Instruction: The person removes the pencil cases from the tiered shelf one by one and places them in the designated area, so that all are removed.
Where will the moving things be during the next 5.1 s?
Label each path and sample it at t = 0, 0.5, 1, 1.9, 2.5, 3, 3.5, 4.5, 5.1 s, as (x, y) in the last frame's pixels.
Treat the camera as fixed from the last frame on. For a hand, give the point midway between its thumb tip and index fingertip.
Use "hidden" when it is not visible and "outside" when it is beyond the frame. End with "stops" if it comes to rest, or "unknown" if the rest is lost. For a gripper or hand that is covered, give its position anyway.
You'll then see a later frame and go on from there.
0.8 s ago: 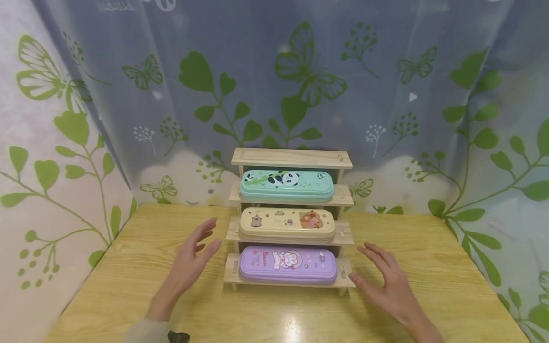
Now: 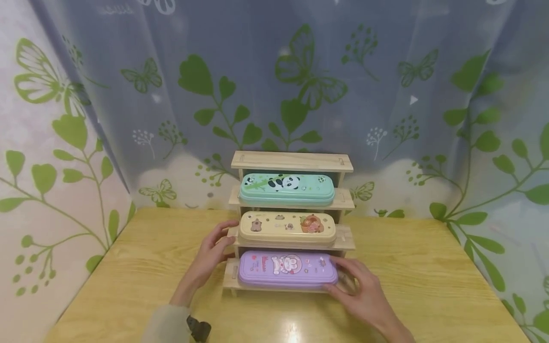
purple bunny pencil case: (287, 268) (287, 267) (288, 270) (300, 274) (325, 275) (342, 276) (365, 277) (426, 277) (426, 248)
right hand: (326, 268) (322, 265) (322, 271) (330, 274) (356, 274) (373, 276) (398, 276) (459, 277) (452, 257)

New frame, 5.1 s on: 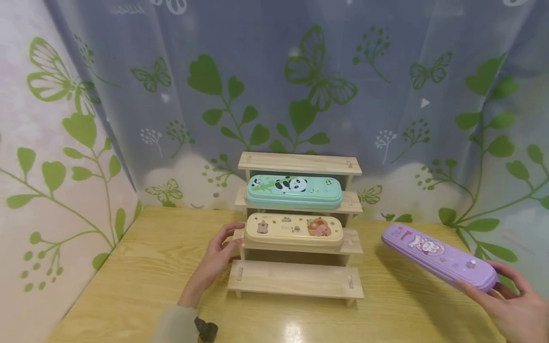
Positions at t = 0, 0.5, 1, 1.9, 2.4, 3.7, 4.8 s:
purple bunny pencil case: (436, 254) (418, 250) (410, 250) (403, 253) (395, 252) (383, 248) (383, 248)
right hand: (463, 264) (435, 259) (428, 261) (412, 272) (402, 272) (393, 259) (347, 233)

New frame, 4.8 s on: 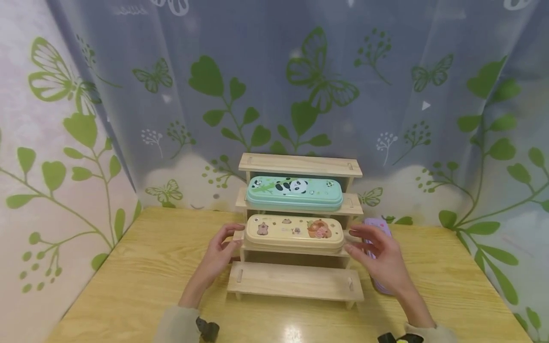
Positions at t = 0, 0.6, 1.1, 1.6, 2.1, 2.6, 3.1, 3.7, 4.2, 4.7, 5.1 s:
cream yellow cartoon pencil case: (295, 230) (295, 230) (295, 230) (296, 234) (299, 236) (310, 237) (328, 245) (358, 244) (386, 246) (410, 247) (425, 245)
right hand: (347, 234) (334, 231) (328, 230) (325, 236) (329, 240) (341, 240) (360, 248) (389, 254) (418, 258) (441, 261) (457, 262)

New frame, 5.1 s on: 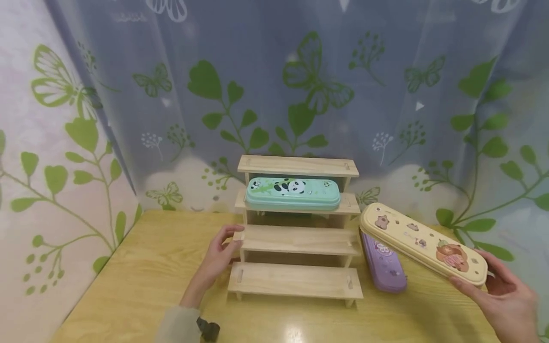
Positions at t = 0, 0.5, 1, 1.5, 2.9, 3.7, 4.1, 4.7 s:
cream yellow cartoon pencil case: (421, 243) (441, 241) (440, 239) (436, 243) (431, 253) (421, 251) stops
right hand: (452, 259) (464, 261) (458, 257) (454, 259) (440, 266) (429, 266) (441, 254) (414, 236)

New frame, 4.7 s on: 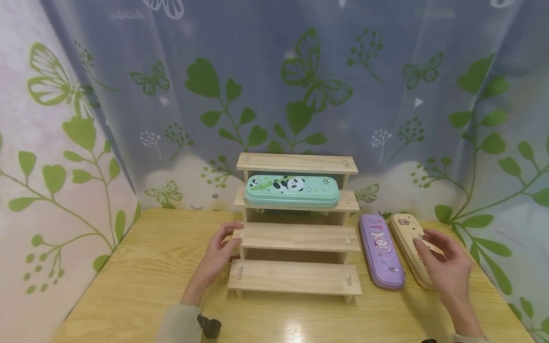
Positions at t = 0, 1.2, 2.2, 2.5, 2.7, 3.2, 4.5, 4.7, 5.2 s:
mint green panda pencil case: (293, 189) (293, 189) (293, 189) (292, 192) (292, 193) (297, 200) (361, 199) (375, 198) (404, 201)
right hand: (412, 233) (359, 204) (324, 191) (322, 194) (321, 197) (327, 208) (389, 220) (403, 221) (428, 225)

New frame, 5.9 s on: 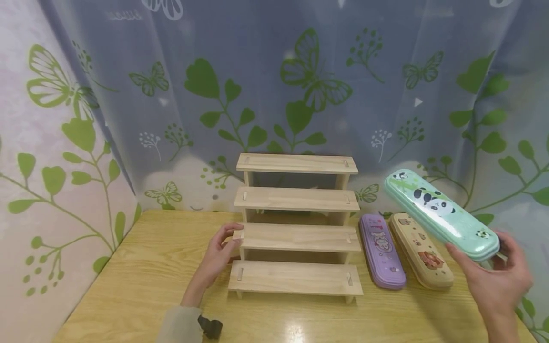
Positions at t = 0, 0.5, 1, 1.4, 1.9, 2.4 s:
mint green panda pencil case: (439, 212) (461, 224) (472, 234) (475, 240) (473, 246) (469, 248)
right hand: (458, 235) (477, 243) (490, 249) (490, 252) (489, 253) (484, 257)

